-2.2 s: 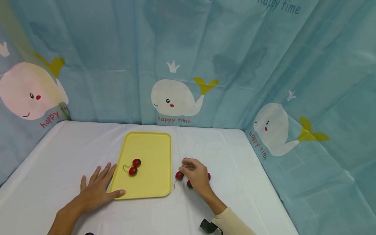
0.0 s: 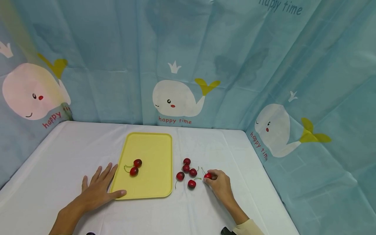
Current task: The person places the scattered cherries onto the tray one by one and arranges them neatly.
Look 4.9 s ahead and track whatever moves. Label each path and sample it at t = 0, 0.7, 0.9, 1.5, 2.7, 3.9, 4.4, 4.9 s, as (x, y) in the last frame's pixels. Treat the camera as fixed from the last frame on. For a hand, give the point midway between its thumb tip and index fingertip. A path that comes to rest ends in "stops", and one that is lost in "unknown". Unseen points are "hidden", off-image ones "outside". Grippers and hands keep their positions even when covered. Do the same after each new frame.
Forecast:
red cherry with stem: (208, 176) (208, 173) (206, 172) (196, 170) (165, 171) (136, 180) (132, 181) (132, 181)
right hand: (202, 178) (203, 174) (201, 173) (191, 171) (158, 173) (129, 182) (125, 183) (125, 184)

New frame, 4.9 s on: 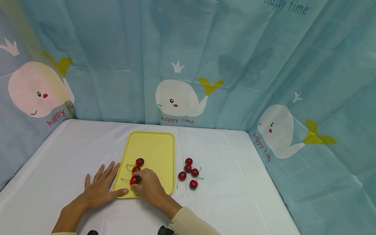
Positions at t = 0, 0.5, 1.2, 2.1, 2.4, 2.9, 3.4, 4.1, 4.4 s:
right hand: (127, 182) (127, 182) (139, 177) (168, 173) (174, 171) (180, 173) (180, 177) (177, 180) (177, 180)

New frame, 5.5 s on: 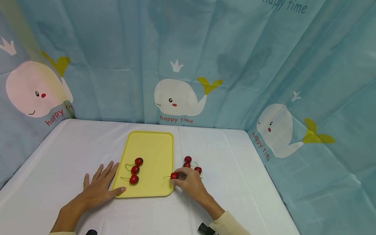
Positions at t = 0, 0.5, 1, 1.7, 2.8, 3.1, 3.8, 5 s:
red cherry with stem: (175, 176) (163, 179) (147, 184) (136, 188) (131, 190) stops
right hand: (168, 179) (156, 183) (140, 187) (128, 191) (126, 193) (129, 191) (150, 178) (192, 167)

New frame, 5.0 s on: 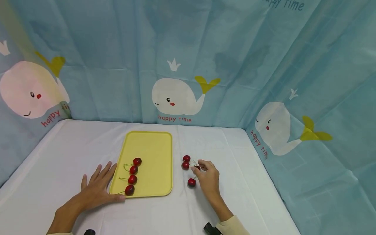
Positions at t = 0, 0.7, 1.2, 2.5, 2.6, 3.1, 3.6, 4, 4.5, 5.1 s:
dark red cherry with stem: (197, 169) (197, 170) (197, 169) (198, 166) (197, 165) (186, 166) (177, 166) (171, 165) (165, 163) (163, 162)
right hand: (191, 166) (193, 169) (191, 170) (194, 165) (192, 165) (182, 167) (172, 167) (165, 166) (159, 164) (156, 163)

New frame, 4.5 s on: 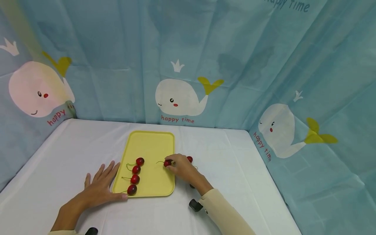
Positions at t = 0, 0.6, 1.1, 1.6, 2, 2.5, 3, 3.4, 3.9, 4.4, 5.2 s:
right hand: (161, 165) (158, 163) (157, 162) (158, 162) (159, 162) (165, 161) (174, 161) (184, 161) (189, 164) (190, 166) (188, 160)

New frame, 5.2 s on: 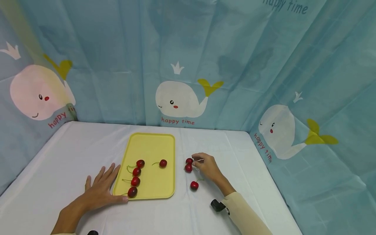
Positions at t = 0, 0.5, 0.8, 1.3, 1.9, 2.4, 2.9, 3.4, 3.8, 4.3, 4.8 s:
dark red cherry with stem: (189, 161) (189, 162) (190, 162) (191, 161) (187, 160) (177, 164) (167, 167) (163, 171) stops
right hand: (188, 161) (185, 162) (185, 162) (185, 162) (182, 161) (171, 165) (161, 170) (156, 172) (156, 173) (156, 173) (163, 172)

